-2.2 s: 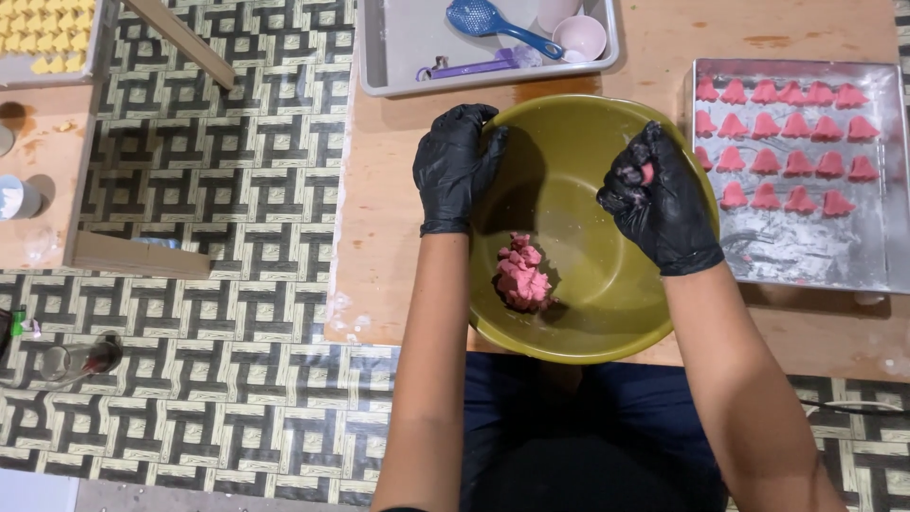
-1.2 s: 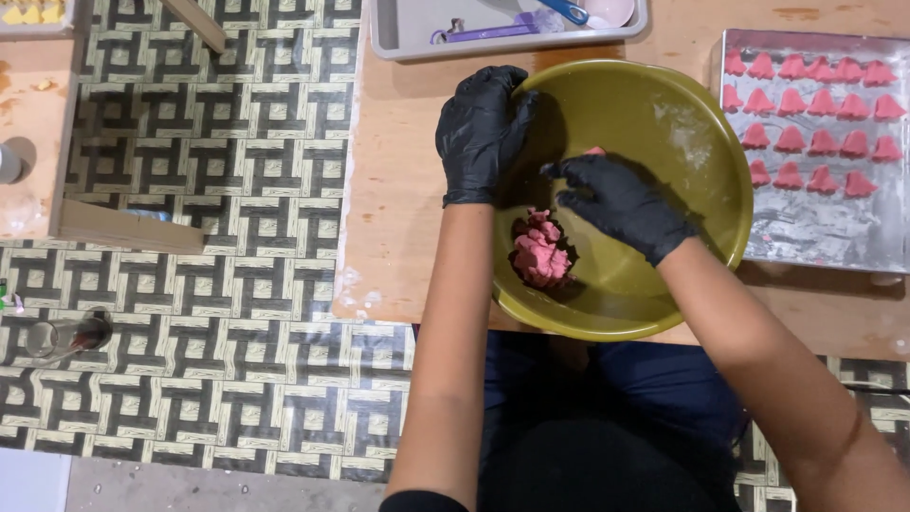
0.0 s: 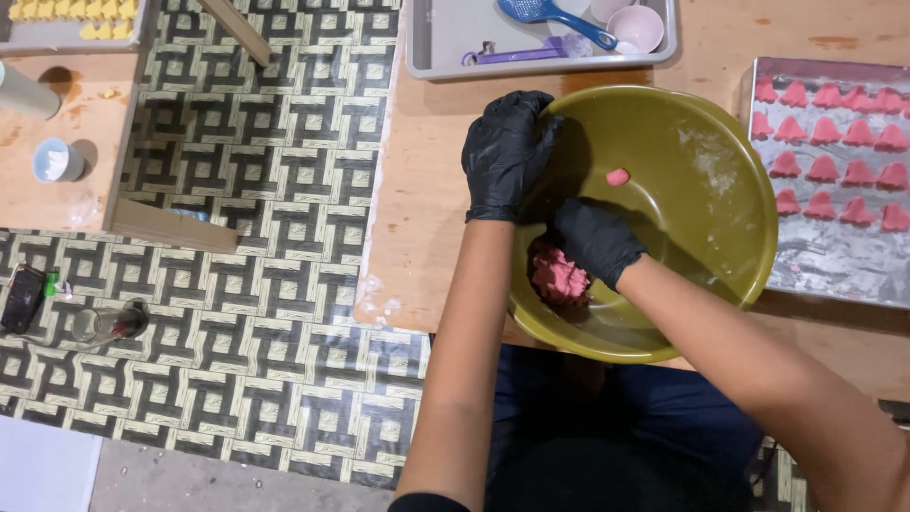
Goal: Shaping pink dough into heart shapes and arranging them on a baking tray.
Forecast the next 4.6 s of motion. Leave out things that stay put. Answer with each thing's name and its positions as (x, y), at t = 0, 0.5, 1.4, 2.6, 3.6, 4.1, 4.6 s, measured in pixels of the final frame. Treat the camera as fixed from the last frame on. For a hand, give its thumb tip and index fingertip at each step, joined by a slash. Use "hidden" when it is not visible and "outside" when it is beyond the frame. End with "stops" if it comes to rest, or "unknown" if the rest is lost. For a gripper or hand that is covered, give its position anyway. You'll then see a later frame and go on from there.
small pink dough ball: hidden (572, 215) (575, 178) (579, 229) (570, 219) (576, 238) (570, 233)
right hand: (537, 243)/(568, 240) (567, 220)/(563, 205) (580, 175)/(571, 168) (578, 243)/(572, 231) (576, 223)/(578, 217) (578, 241)/(572, 226) (582, 230)/(581, 233)

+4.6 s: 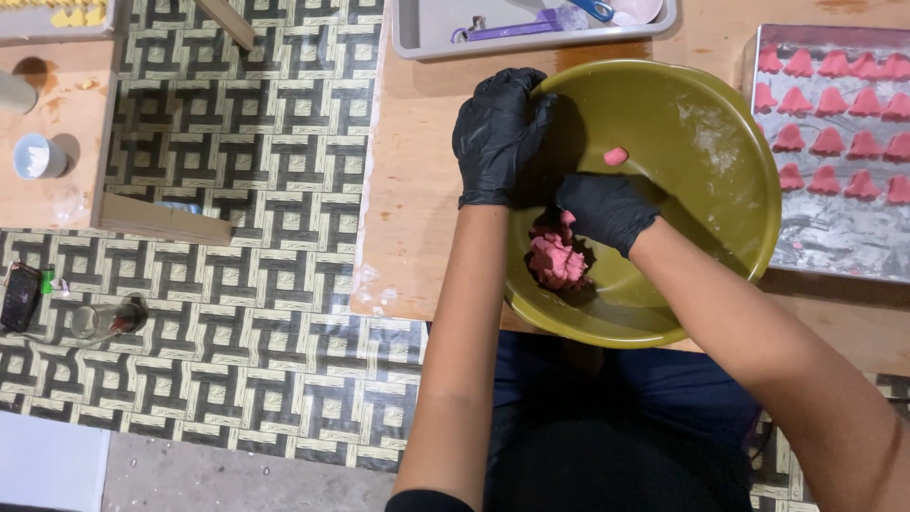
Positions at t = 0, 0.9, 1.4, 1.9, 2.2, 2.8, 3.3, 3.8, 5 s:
small pink dough ball: (567, 218) (627, 135) (619, 128) (610, 120) (652, 115) (642, 127) (646, 126) (620, 119) (629, 145)
right hand: (579, 213)/(579, 216) (632, 99)/(595, 126) (663, 75)/(659, 129) (620, 104)/(611, 124) (655, 85)/(632, 92) (661, 74)/(625, 118) (658, 84)/(629, 109) (617, 107)/(608, 117) (627, 95)/(616, 137)

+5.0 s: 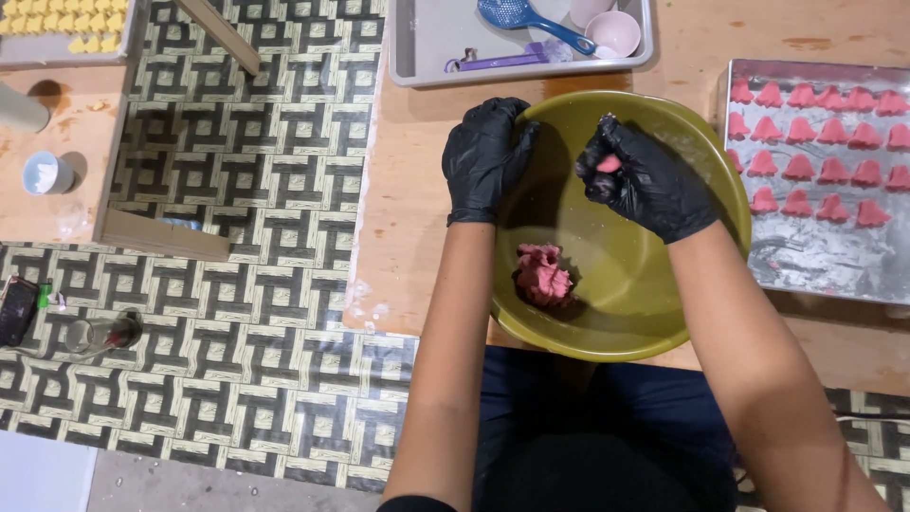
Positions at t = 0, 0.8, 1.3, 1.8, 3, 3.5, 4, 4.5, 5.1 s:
small pink dough ball: (609, 164) (639, 149) (600, 132) hidden (638, 125) (608, 138) (636, 149) (560, 178) (560, 178)
right hand: (605, 118)/(595, 156) (638, 105)/(625, 144) (611, 122)/(593, 113) (642, 101)/(636, 147) (660, 90)/(619, 97) (606, 131)/(591, 118) (610, 126)/(598, 144) (590, 162)/(578, 151) (544, 268)/(519, 254)

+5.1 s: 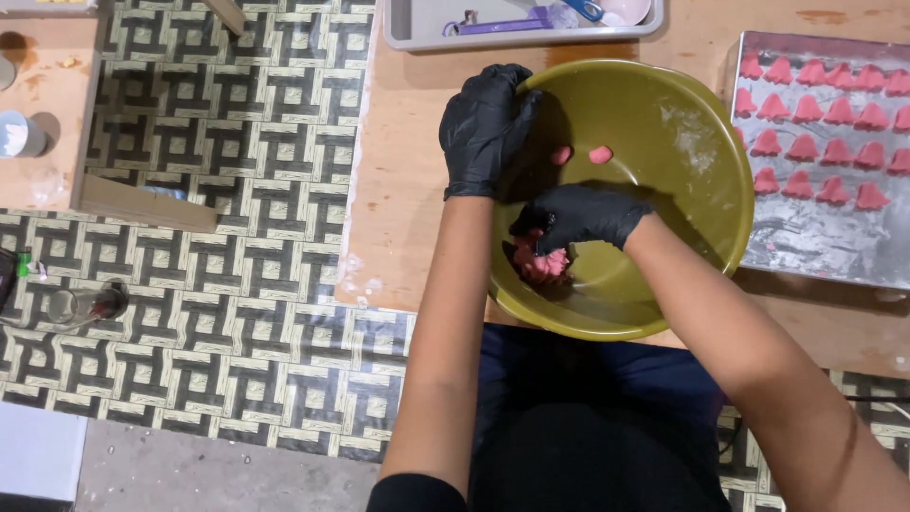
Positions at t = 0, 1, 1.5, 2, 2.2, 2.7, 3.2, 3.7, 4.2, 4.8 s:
small pink dough ball: hidden (552, 215) (553, 212) (551, 208) (550, 206) (573, 213) (549, 190) (545, 176) (538, 156) (613, 131)
right hand: (541, 248)/(516, 233) (548, 206)/(557, 213) (561, 222)/(570, 218) (545, 216)/(552, 214) (559, 212)/(559, 205) (576, 233)/(577, 214) (554, 203)/(555, 199) (513, 214)/(521, 209) (540, 154)/(528, 148) (609, 97)/(585, 116)

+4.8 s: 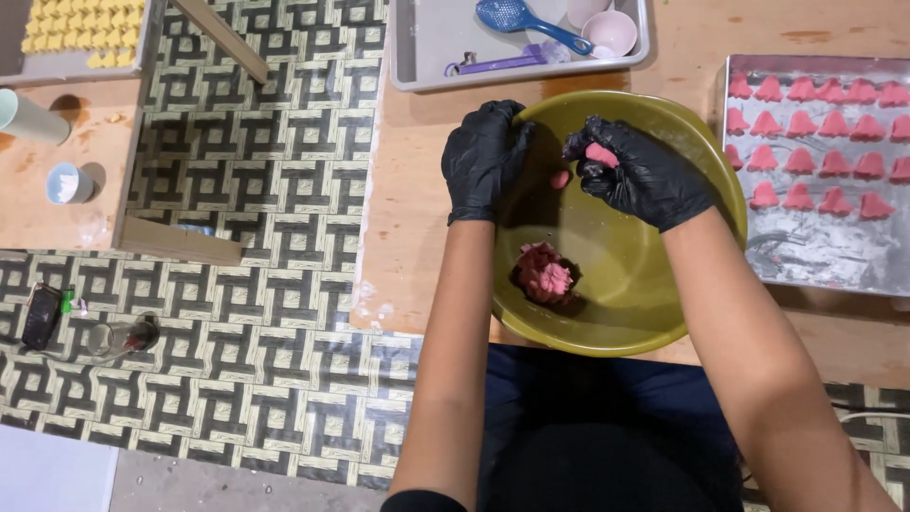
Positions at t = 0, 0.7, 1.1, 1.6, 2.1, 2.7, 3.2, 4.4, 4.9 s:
small pink dough ball: (601, 155) (591, 146) (664, 140) (650, 231) (646, 229) (642, 227) hidden (665, 212) (651, 213)
right hand: (595, 125)/(575, 143) (600, 110)/(587, 137) (683, 111)/(646, 101) (677, 199)/(648, 249) (658, 211)/(636, 255) (668, 198)/(627, 190) (713, 190)/(692, 242) (678, 190)/(655, 179) (660, 197)/(649, 194)

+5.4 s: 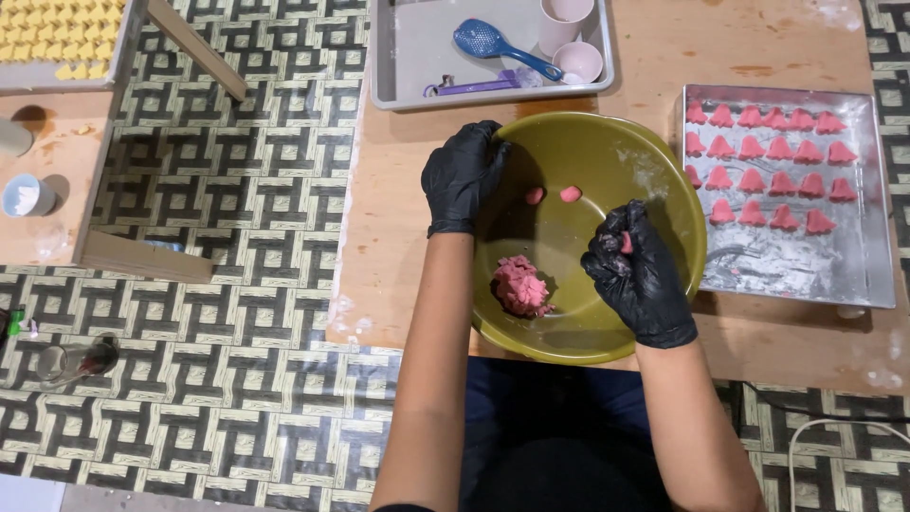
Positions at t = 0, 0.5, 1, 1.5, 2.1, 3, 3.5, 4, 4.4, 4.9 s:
small pink dough ball: (626, 243) (609, 213) (625, 220) (640, 227) (619, 222) (583, 225) (585, 228) (587, 231) (608, 257) (594, 213)
right hand: (635, 207)/(614, 228) (610, 211)/(603, 182) (664, 203)/(646, 253) (660, 203)/(639, 203) (627, 207)/(617, 186) (584, 225)/(575, 192) (657, 203)/(643, 254) (586, 221)/(580, 198) (603, 233)/(596, 248) (590, 212)/(586, 193)

